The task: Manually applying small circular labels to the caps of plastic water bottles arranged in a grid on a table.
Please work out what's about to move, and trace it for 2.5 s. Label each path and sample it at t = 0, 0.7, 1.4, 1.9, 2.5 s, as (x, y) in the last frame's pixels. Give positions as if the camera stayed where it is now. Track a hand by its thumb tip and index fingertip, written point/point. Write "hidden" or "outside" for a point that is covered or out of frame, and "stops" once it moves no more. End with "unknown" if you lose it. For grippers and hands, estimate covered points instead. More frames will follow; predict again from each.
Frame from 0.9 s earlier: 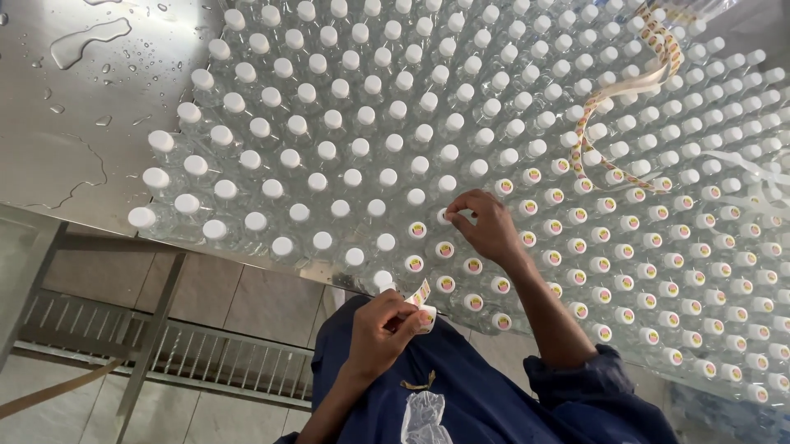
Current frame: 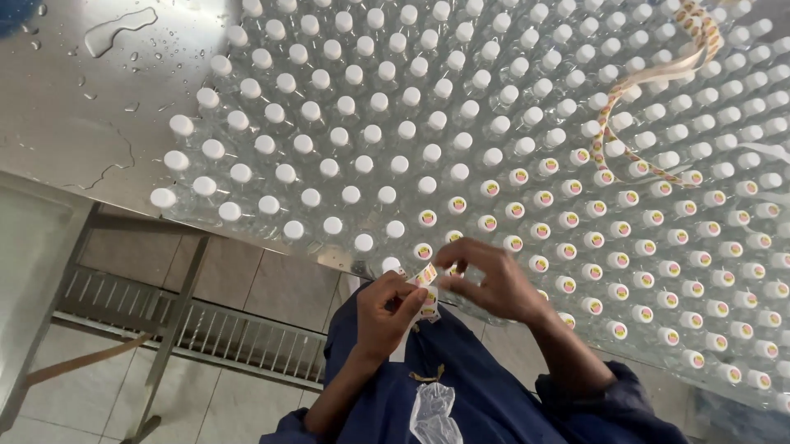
short strip of label backing paper: (426, 286) (403, 291) (374, 310) (396, 306) (407, 298)
round yellow and pink sticker: hidden (411, 303) (387, 268) stops
left hand: (427, 288)/(423, 298) (415, 305)/(409, 307) (386, 324)/(381, 331) (405, 316)/(397, 330) (413, 303)/(408, 314)
right hand: (435, 282)/(435, 265) (416, 302)/(413, 295) (390, 267)/(395, 267) (398, 249)/(396, 248) (411, 321)/(409, 306)

